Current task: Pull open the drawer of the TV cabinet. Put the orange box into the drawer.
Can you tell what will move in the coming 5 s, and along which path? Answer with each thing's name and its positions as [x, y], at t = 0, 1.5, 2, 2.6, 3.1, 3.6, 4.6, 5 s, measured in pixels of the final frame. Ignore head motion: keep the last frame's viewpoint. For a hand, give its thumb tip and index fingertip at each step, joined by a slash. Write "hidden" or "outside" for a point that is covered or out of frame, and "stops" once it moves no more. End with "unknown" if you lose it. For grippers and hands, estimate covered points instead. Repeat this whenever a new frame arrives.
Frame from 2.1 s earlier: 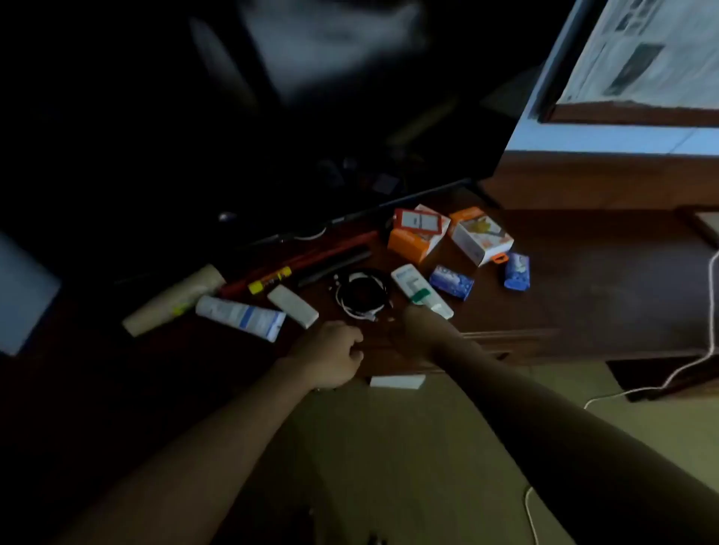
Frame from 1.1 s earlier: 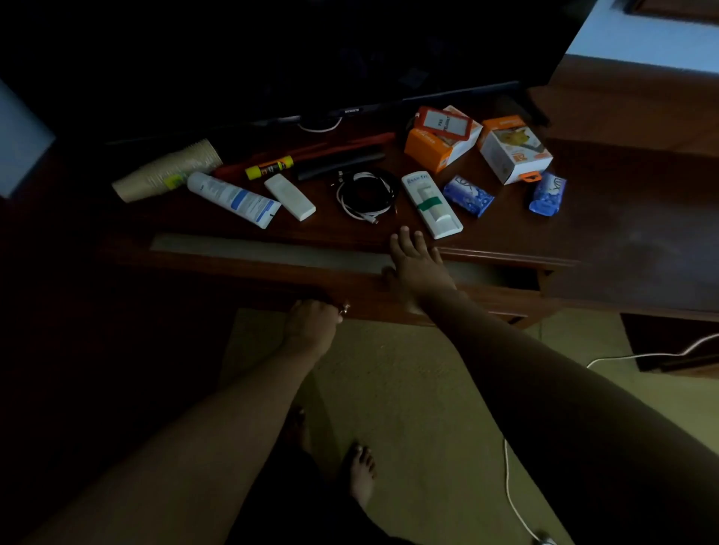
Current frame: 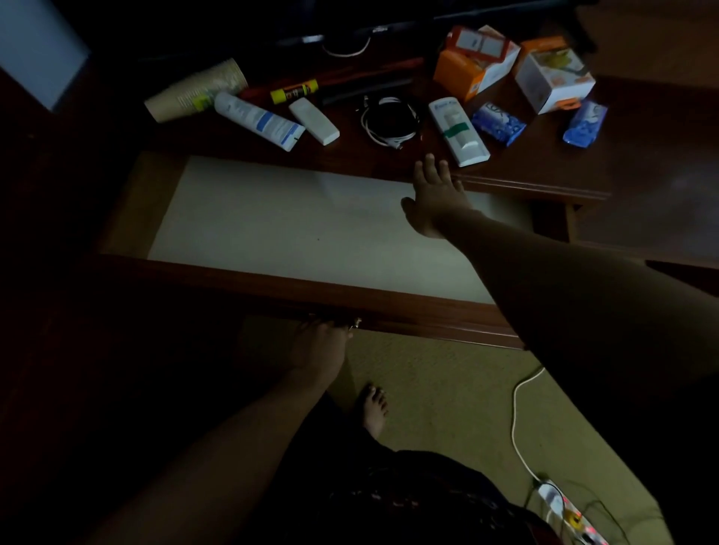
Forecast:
wooden drawer with white liner: [326, 253] [374, 272] stops
orange and white charger box: [476, 64] [476, 64] [476, 64] [476, 64] [476, 64] [479, 64] [490, 54] [506, 65]
orange and white charger box: [554, 75] [554, 75] [549, 61] [553, 67] [550, 66] [553, 56] [563, 60] [584, 80]
red badge with lanyard: [477, 44] [477, 44] [495, 43] [463, 29] [418, 57] [409, 59] stops
left hand: [346, 331]/[345, 331] [489, 80]/[484, 76] [497, 53]/[506, 15] [470, 46]/[454, 25] [435, 57]/[414, 67] [494, 76]/[487, 23] [520, 58]/[488, 33] [546, 73]/[509, 46]
right hand: [405, 198]/[420, 159] [560, 93]/[556, 91] [558, 56]/[567, 34] [532, 68]/[546, 41] [538, 73]/[564, 40] [561, 69]/[579, 8] [543, 41]/[589, 16] [565, 56]/[615, 28]

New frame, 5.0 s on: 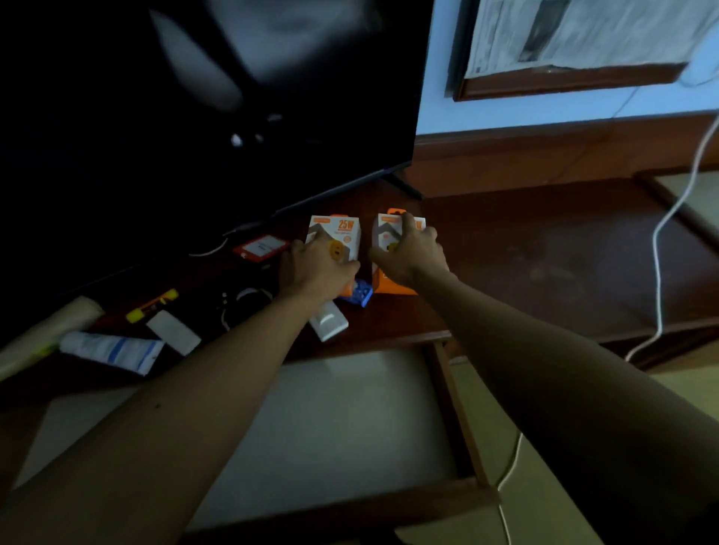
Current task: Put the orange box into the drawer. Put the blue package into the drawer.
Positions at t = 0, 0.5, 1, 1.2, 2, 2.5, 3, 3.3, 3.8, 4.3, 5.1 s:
orange and white charger box: [333, 253] [353, 399] [354, 435] [361, 437] [381, 441] [380, 448] stops
orange and white charger box: [398, 253] [429, 409] [417, 435] [415, 434] [425, 439] stops
blue Lux soap package: [359, 293] [359, 293] [359, 293] [359, 293] [359, 293] [359, 293] [357, 292] [361, 291] [385, 334] [376, 392] [369, 379]
blue Lux soap package: [426, 266] [426, 266] [426, 266] [426, 266] [426, 266] [426, 266] [422, 269] [424, 278] [423, 323] [416, 390] [395, 375]
left hand: [359, 263]/[327, 241] [383, 425]/[342, 369] [387, 451]/[339, 410] [386, 445]/[344, 411] [378, 474]/[360, 404] [389, 366]/[388, 346] [345, 303]/[366, 272] [359, 301]/[369, 270] [393, 347]/[388, 309] [385, 408]/[380, 369] [375, 390]/[378, 361]
right hand: [368, 249]/[405, 213] [400, 401]/[437, 344] [384, 437]/[411, 378] [395, 458]/[407, 393] [419, 430]/[422, 404] [417, 353]/[411, 335] [432, 286]/[403, 259] [436, 286]/[408, 261] [425, 343]/[416, 298] [414, 411]/[411, 370] [401, 382]/[395, 371]

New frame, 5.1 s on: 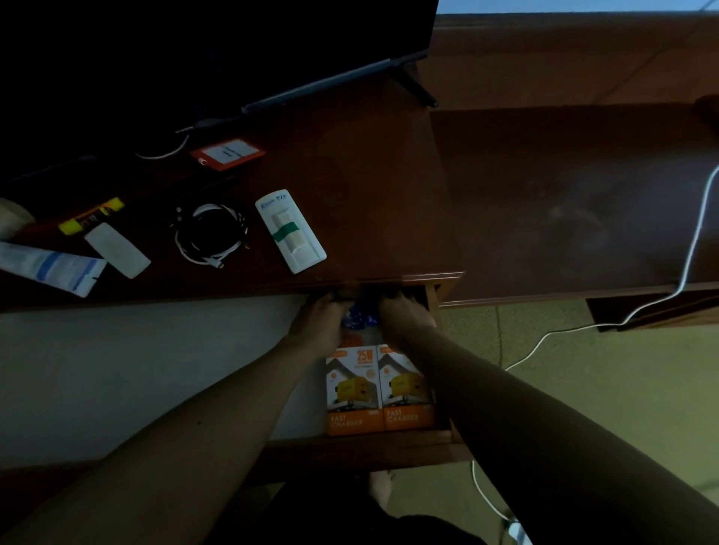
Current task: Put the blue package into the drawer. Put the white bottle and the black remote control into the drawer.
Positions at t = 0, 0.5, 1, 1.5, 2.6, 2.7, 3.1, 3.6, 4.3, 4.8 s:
blue Lux soap package: [379, 315] [386, 321] [392, 319] [398, 317] stops
white bottle pack with green band: [290, 230] [290, 230] [290, 230] [290, 230] [280, 221] [280, 221] [276, 235] [286, 315] [298, 370] [297, 376]
black remote control: [184, 198] [184, 198] [184, 198] [184, 198] [186, 187] [185, 188] [162, 205] [216, 304] [242, 369] [248, 371]
left hand: [354, 329]/[361, 298] [334, 340]/[349, 319] [332, 348]/[343, 316] [261, 318]/[272, 294] [166, 207]/[176, 177] [166, 209]/[171, 177] [162, 224]/[153, 211] [216, 329]/[212, 316] [242, 384]/[233, 372] [259, 384]/[243, 363]
right hand: [384, 323]/[379, 310] [384, 334]/[381, 326] [370, 337]/[368, 312] [293, 301]/[289, 282] [248, 233]/[284, 191] [249, 232]/[284, 191] [245, 239]/[283, 199] [254, 317]/[293, 262] [270, 374]/[294, 321] [273, 379]/[289, 332]

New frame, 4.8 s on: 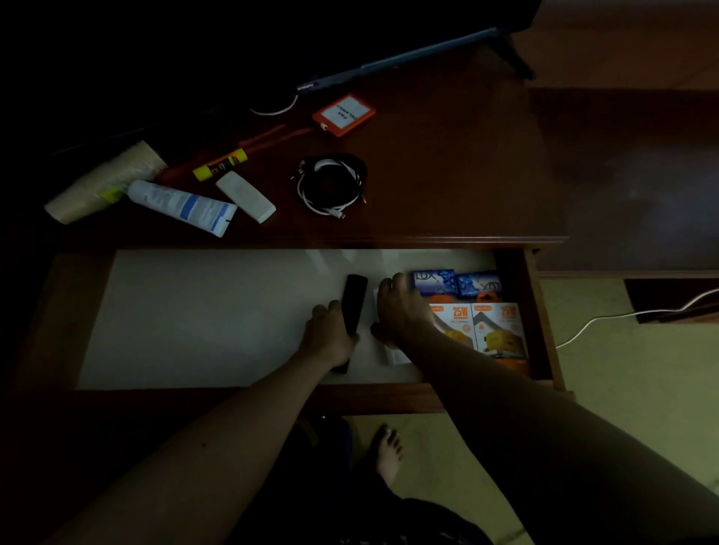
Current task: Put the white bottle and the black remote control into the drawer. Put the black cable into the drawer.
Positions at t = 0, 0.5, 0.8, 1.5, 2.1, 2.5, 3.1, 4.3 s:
white bottle pack with green band: [393, 328] [399, 343] [403, 342] stops
black remote control: [349, 320] [351, 327] [358, 329] [378, 331] [370, 319] stops
coiled black cable: [330, 183] [330, 183] [330, 183] [330, 183] [330, 183] [330, 183] [334, 186] [345, 329]
left hand: [359, 333]/[341, 313] [361, 329]/[340, 306] [370, 332]/[348, 311] [382, 340]/[366, 323] [357, 300]/[348, 280] [316, 232]/[306, 216] [316, 233]/[303, 220] [300, 267]/[304, 214]
right hand: [374, 328]/[386, 287] [384, 330]/[389, 306] [393, 331]/[401, 309] [407, 329]/[399, 302] [385, 301]/[381, 280] [357, 180]/[368, 174] [356, 192]/[367, 175] [366, 313]/[366, 308]

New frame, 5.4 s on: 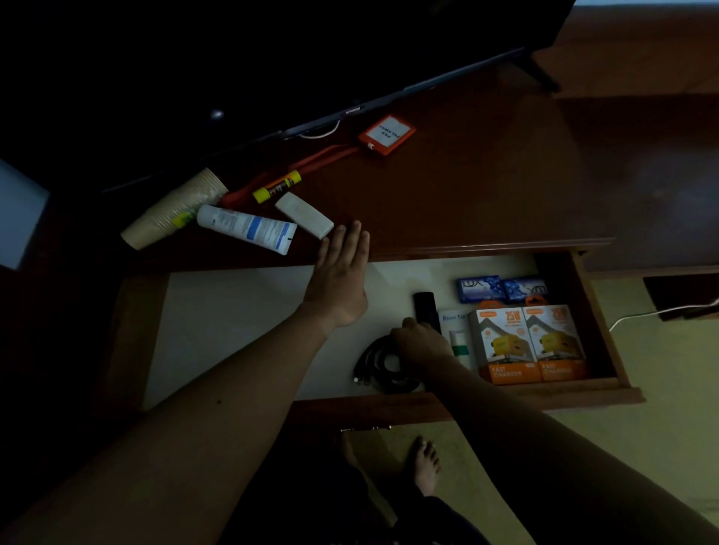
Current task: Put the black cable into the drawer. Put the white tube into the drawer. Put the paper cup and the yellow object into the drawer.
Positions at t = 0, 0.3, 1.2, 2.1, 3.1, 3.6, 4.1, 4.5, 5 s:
white tube with blue label: [247, 228] [247, 228] [247, 228] [274, 274] [315, 356] [320, 355] [324, 355] [320, 363] [320, 363]
small flat white remote: [304, 215] [304, 215] [298, 213] [327, 249] [345, 355] [351, 363] stops
left hand: [357, 281]/[362, 228] [356, 273]/[362, 229] [258, 217]/[209, 220] [287, 274]/[259, 263] [321, 363]/[308, 339] [324, 366]/[316, 338] [323, 364]/[314, 347] [288, 328]/[279, 310] [193, 237]/[175, 202]
right hand: [403, 352]/[398, 336] [389, 340]/[396, 321] [305, 230]/[307, 196] [308, 268]/[329, 207] [331, 348]/[345, 321] [347, 352]/[344, 332] [355, 350]/[354, 333] [326, 317]/[320, 302] [266, 227]/[270, 189]

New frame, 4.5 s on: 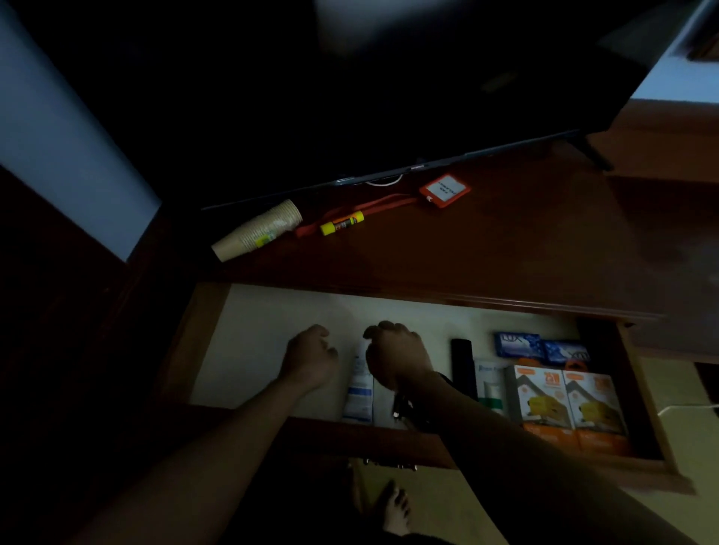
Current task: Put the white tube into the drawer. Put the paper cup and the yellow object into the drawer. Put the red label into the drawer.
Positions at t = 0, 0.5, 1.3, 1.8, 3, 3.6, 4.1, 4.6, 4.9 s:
stack of paper cups: [257, 230] [262, 229] [275, 239] [286, 274] [322, 375] [330, 378] [327, 372] stops
yellow glue stick: [343, 222] [343, 222] [348, 239] [351, 249] [341, 407] [342, 400] [342, 400] [342, 400] hidden
left hand: [332, 350]/[326, 333] [268, 256]/[259, 225] [268, 254]/[262, 225] [289, 280]/[263, 250] [322, 367]/[316, 363] [326, 354]/[317, 351] [372, 263]/[380, 251] [416, 211]/[415, 178] [425, 206]/[414, 176]
right hand: [369, 346]/[365, 331] [330, 256]/[338, 224] [331, 231]/[344, 235] [333, 256]/[349, 228] [333, 378]/[342, 369] [352, 346]/[344, 333] [402, 274]/[404, 266] [446, 218]/[455, 178] [454, 217]/[443, 174]

